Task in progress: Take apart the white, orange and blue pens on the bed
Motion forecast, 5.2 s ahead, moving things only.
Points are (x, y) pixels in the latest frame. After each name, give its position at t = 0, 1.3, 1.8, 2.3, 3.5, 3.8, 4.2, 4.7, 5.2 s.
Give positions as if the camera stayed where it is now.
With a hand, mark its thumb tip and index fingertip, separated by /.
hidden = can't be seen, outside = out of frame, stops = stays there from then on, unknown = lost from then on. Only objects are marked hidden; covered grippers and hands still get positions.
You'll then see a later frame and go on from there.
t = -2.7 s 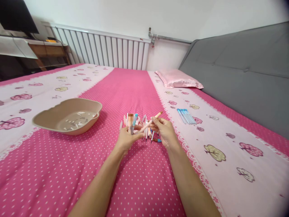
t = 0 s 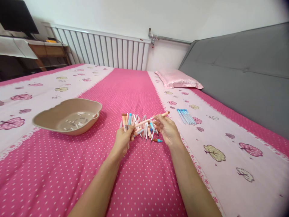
orange pen with brown end: (145, 121) (137, 130) hidden hidden hidden hidden hidden hidden hidden
light blue pen: (130, 121) (130, 121) (142, 130) (150, 122) (150, 122) (149, 122) (149, 121) (149, 120) (143, 123)
orange pen with brown end: (126, 121) (127, 121) (137, 125) (134, 123) (136, 122) (133, 122) (131, 122) (131, 122) (128, 122)
orange pen with brown end: (124, 121) (125, 121) (133, 126) (131, 124) (132, 122) (130, 122) (127, 122) (128, 122) (125, 122)
left hand: (136, 123)/(136, 130) (137, 127)/(136, 127) (145, 134)/(146, 134) (145, 132)/(144, 131) (145, 129)/(146, 133) (142, 126)/(144, 129) (136, 122)/(140, 132) (139, 124)/(140, 132) (134, 122)/(136, 132)
right hand: (157, 115)/(156, 117) (151, 124)/(155, 131) (140, 126)/(142, 132) (149, 118)/(151, 124) (151, 118)/(149, 119) (152, 118)/(149, 118) (151, 118)/(148, 117) (152, 117)/(150, 117) (163, 113)/(162, 114)

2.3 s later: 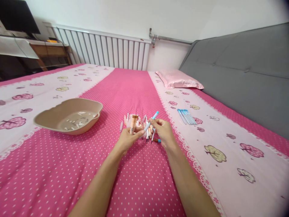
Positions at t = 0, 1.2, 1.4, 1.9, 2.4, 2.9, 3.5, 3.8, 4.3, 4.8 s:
light blue pen: (150, 122) (151, 122) (150, 122) (149, 121) (150, 120) (144, 123) (133, 119) (133, 127) (135, 126) hidden
orange pen with brown end: (135, 123) (137, 123) (134, 122) (131, 122) (132, 122) (129, 121) (122, 120) (127, 122) (129, 123) (147, 125)
orange pen with brown end: (132, 124) (133, 122) (131, 122) (128, 122) (129, 122) (126, 121) (120, 120) (125, 124) (126, 125) (137, 127)
left hand: (146, 132)/(145, 131) (145, 129)/(147, 133) (143, 126)/(145, 129) (137, 122)/(141, 132) (140, 124)/(140, 132) (135, 122)/(137, 132) (130, 122)/(129, 129) (131, 130)/(128, 129) (133, 131)/(131, 129) (147, 133)/(149, 136)
right hand: (150, 119)/(152, 124) (152, 118)/(150, 120) (153, 118)/(150, 118) (152, 118)/(149, 117) (153, 117)/(151, 117) (164, 113)/(163, 114) (166, 113)/(166, 116) (152, 120)/(152, 123) (147, 129)/(152, 135) (143, 125)/(143, 130)

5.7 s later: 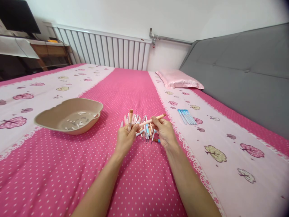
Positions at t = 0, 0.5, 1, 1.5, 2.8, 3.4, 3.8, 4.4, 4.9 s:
orange pen with brown end: (151, 121) (149, 121) (148, 121) (147, 121) (131, 126) hidden hidden hidden hidden
orange pen with brown end: (129, 121) (125, 118) (125, 120) (127, 119) (126, 125) (144, 126) (147, 123) stops

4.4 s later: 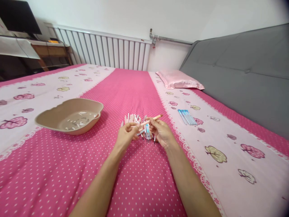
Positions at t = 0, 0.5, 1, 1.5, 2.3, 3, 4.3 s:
orange pen with brown end: (149, 122) (148, 121) (149, 121) (145, 120) (130, 125) (126, 121) hidden
bunch of blue pens: (187, 117) (187, 117) (187, 117) (187, 117) (187, 117) (187, 115) (109, 126)
left hand: (140, 125)/(140, 128) (134, 121)/(137, 137) (140, 124)/(139, 129) (132, 121)/(135, 132) (130, 127)/(127, 128) (128, 124)/(123, 123) (132, 122)/(136, 125)
right hand: (150, 118)/(147, 119) (150, 118)/(147, 119) (151, 117)/(148, 118) (150, 118)/(147, 119) (155, 121)/(157, 119) (179, 116)/(196, 114) (122, 135)/(122, 132)

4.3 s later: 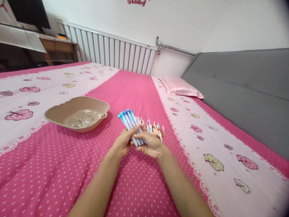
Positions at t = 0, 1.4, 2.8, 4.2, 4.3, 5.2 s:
bunch of blue pens: (131, 127) (157, 141) (147, 129) (145, 126) (146, 126) (143, 130)
blue pen with turquoise end: hidden hidden (160, 125) (158, 124) (159, 125) (152, 125)
left hand: (141, 124)/(143, 127) (158, 144)/(158, 142) (149, 129)/(146, 134) (151, 131)/(144, 125) (151, 132)/(145, 129) (143, 126)/(143, 133)
right hand: (131, 136)/(130, 133) (161, 125)/(158, 130) (160, 122)/(161, 125) (162, 122)/(162, 121) (162, 122)/(161, 122) (170, 122)/(173, 121)

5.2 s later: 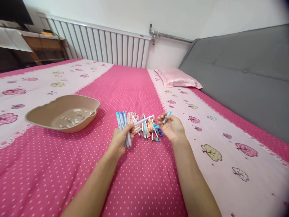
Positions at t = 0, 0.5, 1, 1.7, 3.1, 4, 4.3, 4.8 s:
bunch of blue pens: (124, 127) (113, 122) (120, 122) (128, 125) (126, 124) (121, 127) (121, 127) (118, 126)
blue pen with turquoise end: (143, 121) (128, 119) (130, 122) hidden hidden hidden hidden hidden
blue pen with darker blue end: hidden hidden hidden (148, 122) (147, 121) (138, 120) (138, 120) (132, 120)
left hand: (133, 122)/(134, 129) (126, 121)/(122, 123) (132, 125)/(127, 123) (144, 131)/(138, 130) (141, 128)/(136, 126) (129, 122)/(130, 128) (130, 122)/(130, 128) (128, 121)/(128, 127)
right hand: (162, 116)/(165, 115) (169, 112)/(171, 118) (156, 119)/(155, 120) (148, 116)/(150, 120) (150, 118)/(151, 115) (163, 114)/(157, 112) (157, 115)/(153, 114) (163, 113)/(165, 119)

